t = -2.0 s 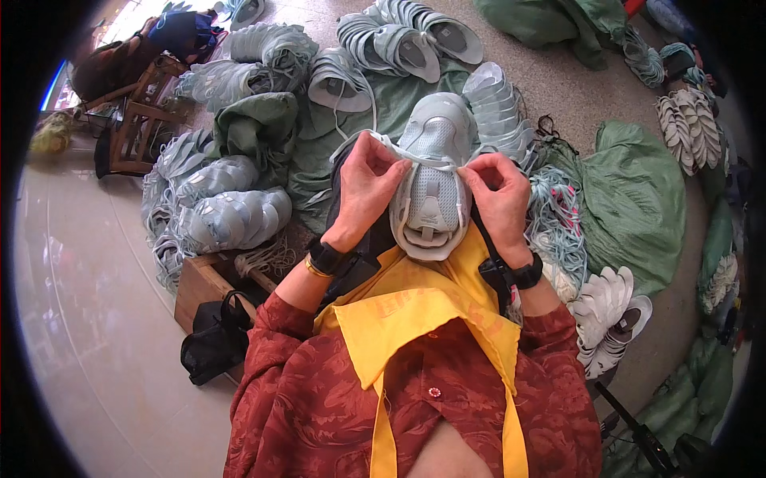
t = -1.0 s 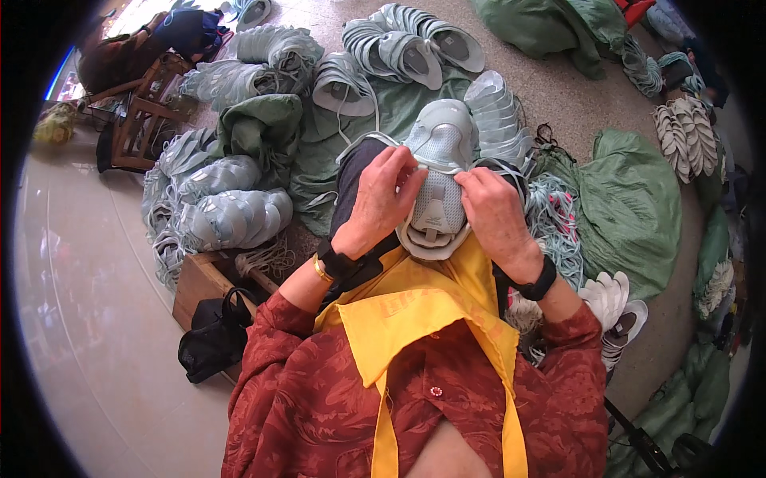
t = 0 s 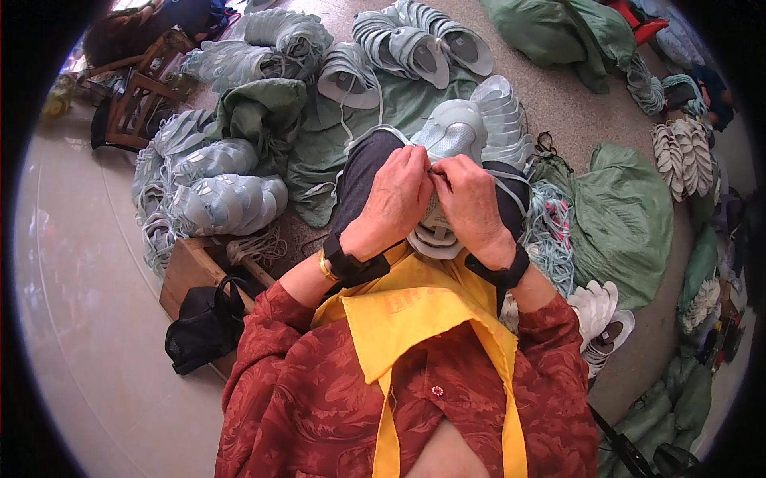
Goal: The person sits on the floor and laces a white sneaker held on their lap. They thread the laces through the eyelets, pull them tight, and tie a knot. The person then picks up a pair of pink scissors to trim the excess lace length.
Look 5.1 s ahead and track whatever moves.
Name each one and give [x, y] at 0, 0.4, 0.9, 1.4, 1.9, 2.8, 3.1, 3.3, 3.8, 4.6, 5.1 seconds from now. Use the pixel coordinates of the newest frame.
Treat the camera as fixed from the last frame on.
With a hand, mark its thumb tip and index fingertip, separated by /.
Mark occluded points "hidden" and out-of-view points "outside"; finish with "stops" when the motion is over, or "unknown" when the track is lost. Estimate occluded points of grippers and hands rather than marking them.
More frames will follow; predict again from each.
white mesh sneaker: [443, 172] [447, 179] [458, 181] [445, 178] stops
pale flat shoelace: [438, 167] [450, 170] [483, 175] [447, 173] stops
left hand: [424, 176]/[424, 167] [422, 174]/[424, 163] [465, 186]/[468, 180] [321, 122]/[324, 144] [375, 155]/[363, 153] [433, 169]/[420, 169] [434, 180]/[425, 168] [432, 184]/[420, 176] [435, 181]/[423, 180] [355, 174]/[344, 171] [333, 181]/[324, 176]
right hand: [434, 174]/[436, 169] [477, 182]/[483, 189] [527, 161]/[519, 169] [577, 227]/[575, 233] [546, 212]/[540, 205] [517, 228]/[517, 236] [539, 230]/[536, 230] [508, 191]/[507, 181] [495, 179]/[494, 174] [481, 211]/[486, 202] [507, 209]/[509, 200]

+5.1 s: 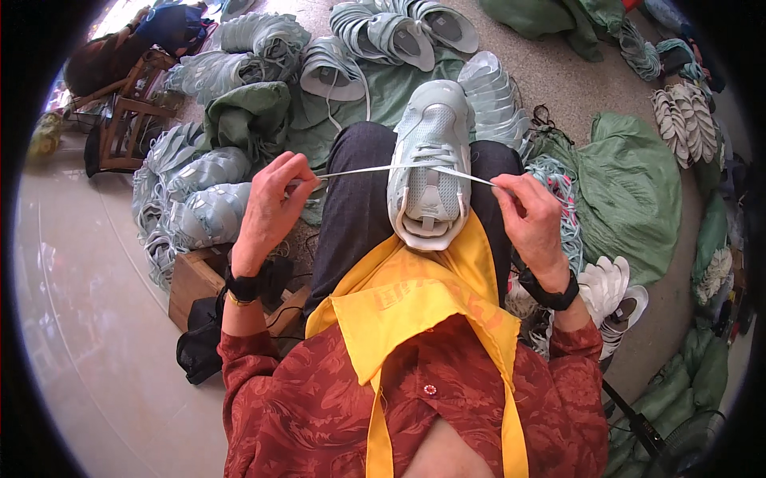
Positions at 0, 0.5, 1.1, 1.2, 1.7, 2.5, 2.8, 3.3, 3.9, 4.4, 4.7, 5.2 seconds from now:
left hand: [314, 181]/[304, 179] [245, 188]/[237, 186] [193, 184]/[190, 186] [193, 183]/[189, 184] [189, 183]/[185, 184] [166, 87]/[172, 82] [347, 176]/[340, 181] [392, 156]/[385, 158] [397, 168]/[390, 166] [397, 168]/[386, 167] stops
right hand: [499, 191]/[500, 181] [578, 208]/[575, 199] [607, 230]/[603, 220] [607, 229]/[603, 218] [602, 234]/[598, 228] [625, 167]/[615, 164] [526, 188]/[516, 180] [480, 185]/[473, 182] [483, 174]/[478, 164] [473, 172]/[473, 162] [464, 174]/[467, 168] [463, 176]/[473, 167]

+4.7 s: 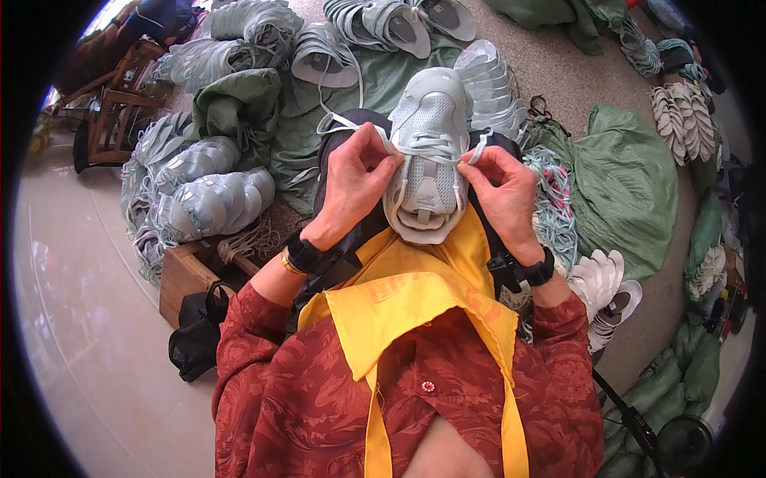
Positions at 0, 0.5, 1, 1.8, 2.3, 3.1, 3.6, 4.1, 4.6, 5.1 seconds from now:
pale flat shoelace: [429, 149] [429, 149] [431, 149] [428, 146] [410, 147] [445, 165] [428, 163] stops
left hand: [394, 157]/[383, 156] [399, 154]/[379, 152] [402, 157]/[395, 153] [403, 170]/[398, 157] [400, 166]/[394, 156] [436, 171]/[432, 170] [248, 140]/[248, 159] [377, 153]/[361, 147] [407, 165]/[401, 157] [401, 160]/[391, 153]
right hand: [463, 165]/[466, 158] [463, 167]/[473, 158] [470, 173]/[473, 162] [446, 189]/[450, 183] [416, 166]/[420, 161] [499, 144]/[492, 162] [603, 222]/[601, 232] [510, 198]/[506, 188] [481, 202]/[479, 198] [473, 194]/[474, 193]

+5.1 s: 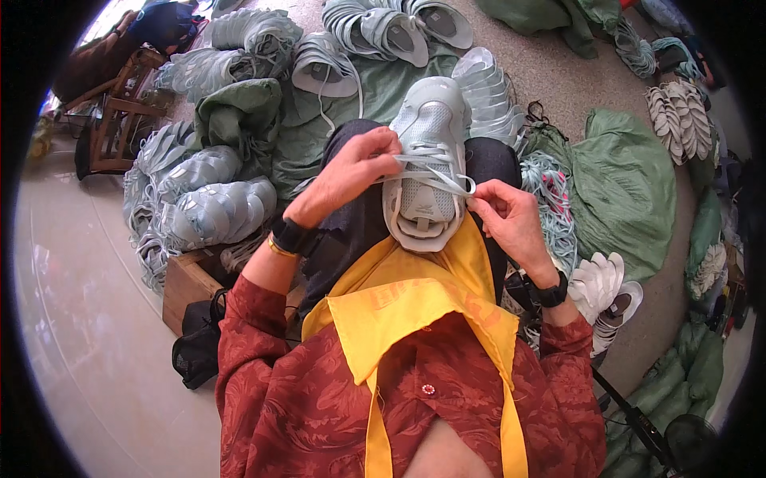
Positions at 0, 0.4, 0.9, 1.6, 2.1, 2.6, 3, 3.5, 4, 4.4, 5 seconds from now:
left hand: [399, 169]/[390, 163] [391, 164]/[387, 157] [394, 173]/[394, 167] [394, 183]/[385, 182] [360, 184]/[352, 178] [340, 199]/[335, 193] [387, 185]/[377, 182] [365, 162]/[359, 162] [392, 123]/[381, 121] [364, 98]/[359, 90] [369, 162]/[366, 156]
right hand: [470, 201]/[471, 199] [477, 212]/[481, 211] [514, 234]/[516, 233] [459, 170]/[457, 166] [465, 173]/[463, 161] [466, 188]/[466, 175] [461, 199]/[467, 189] [458, 211]/[467, 203] [442, 208]/[448, 203] [455, 198]/[458, 191] [477, 203]/[471, 190]

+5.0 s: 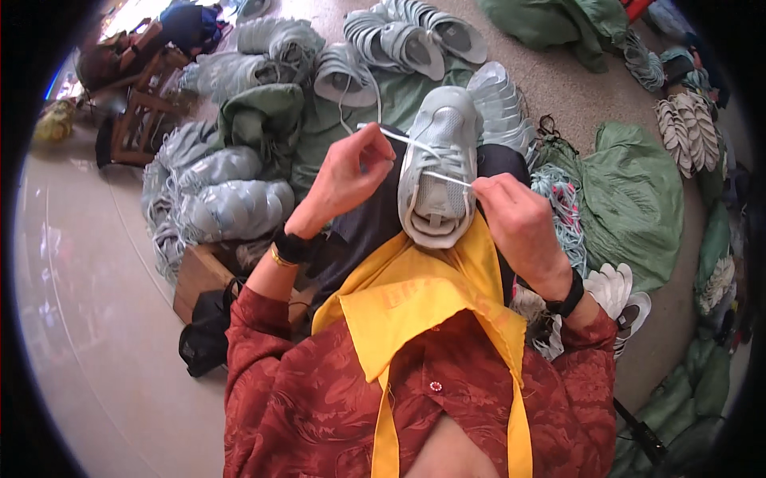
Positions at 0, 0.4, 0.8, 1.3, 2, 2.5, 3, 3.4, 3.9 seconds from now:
pale flat shoelace: [437, 164] [447, 176] [444, 167] [434, 162] [432, 172] [436, 167] stops
left hand: [387, 164]/[385, 158] [441, 183]/[444, 171] [422, 162]/[415, 157] [372, 137]/[362, 136] [336, 138]/[322, 143] [410, 176]/[415, 166] [428, 195]/[425, 190] [421, 189]/[415, 187] [427, 182]/[420, 182]
right hand: [487, 202]/[481, 189] [499, 209]/[490, 190] [528, 202]/[524, 188] [546, 213]/[541, 199] [491, 211]/[499, 201] [451, 199]/[456, 190] [446, 200]/[448, 189] [450, 219]/[449, 204] [456, 218]/[449, 203]

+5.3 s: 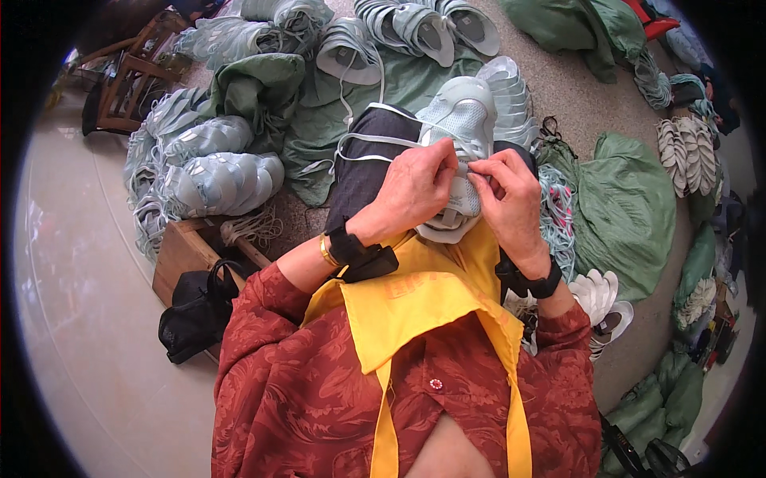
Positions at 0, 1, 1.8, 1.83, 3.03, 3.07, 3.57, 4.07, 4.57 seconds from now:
pale flat shoelace: [455, 154] [465, 163] [464, 167] [464, 167] [463, 162] [464, 162] [469, 173] [463, 167] [460, 162]
left hand: [448, 167]/[447, 164] [435, 131]/[426, 137] [439, 143]/[446, 132] [437, 143]/[444, 132] [411, 126]/[398, 132] [414, 129]/[402, 134] [448, 175]/[445, 172] [455, 188]/[449, 176] [442, 180]/[439, 170]
right hand: [475, 178]/[477, 168] [617, 183]/[608, 165] [608, 231]/[607, 225] [603, 226]/[601, 220] [513, 165]/[504, 173] [526, 167]/[517, 176] [561, 173]/[554, 180] [469, 186]/[465, 176] [479, 184]/[485, 180]

